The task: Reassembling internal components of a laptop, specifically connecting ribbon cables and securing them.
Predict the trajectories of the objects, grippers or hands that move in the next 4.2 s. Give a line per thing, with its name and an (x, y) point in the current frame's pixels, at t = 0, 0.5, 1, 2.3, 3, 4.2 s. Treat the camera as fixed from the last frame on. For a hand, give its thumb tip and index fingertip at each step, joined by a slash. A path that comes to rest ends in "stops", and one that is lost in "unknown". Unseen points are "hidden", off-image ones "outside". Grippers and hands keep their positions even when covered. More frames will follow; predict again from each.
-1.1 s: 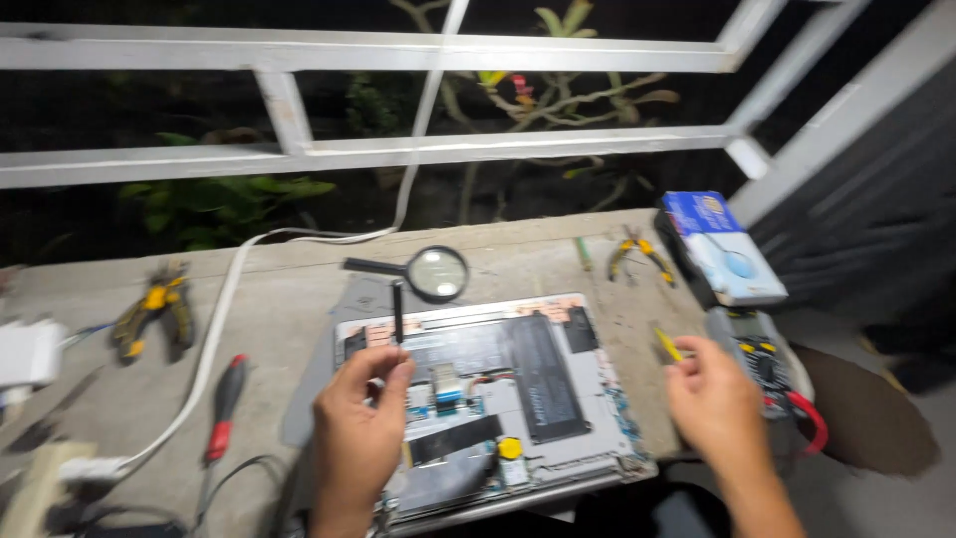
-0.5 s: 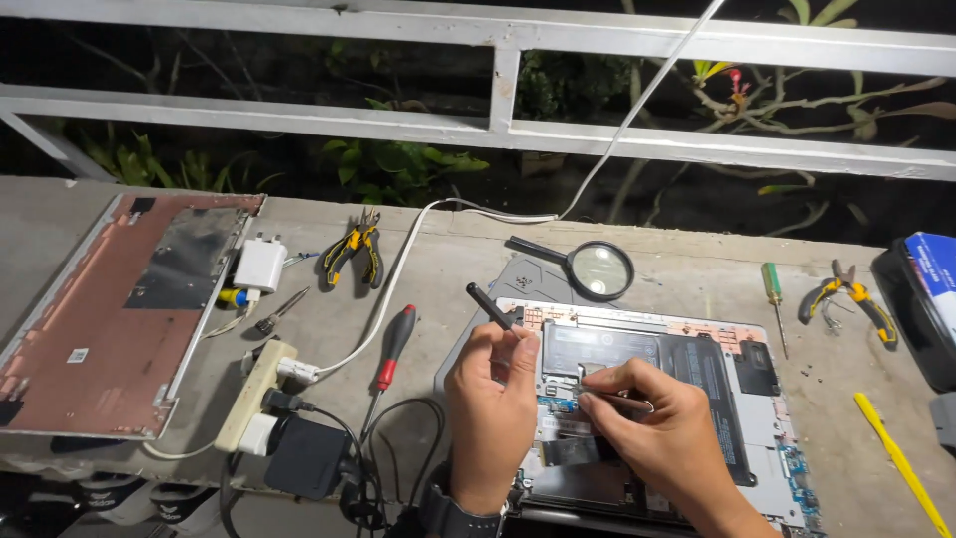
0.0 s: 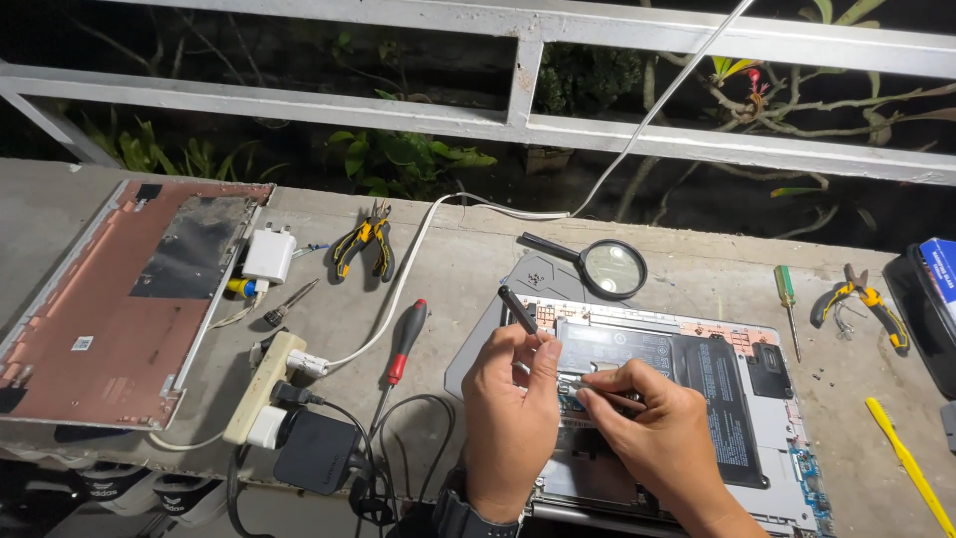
small black precision screwdriver: (521, 315) (524, 314) (579, 340) (584, 339) (593, 336) (652, 350)
metal tweezers: (618, 399) (620, 398) (857, 411) (886, 421) (844, 427) (879, 446)
left hand: (549, 343)/(550, 344) (549, 344)/(548, 344) (594, 369)/(586, 362) (604, 373)/(596, 364) (599, 368)/(595, 355) (657, 531)/outside
right hand: (583, 396)/(594, 399) (586, 395)/(593, 395) (822, 398)/(831, 399) (853, 410)/(863, 403) (852, 445)/(846, 421) (653, 361)/(670, 315)

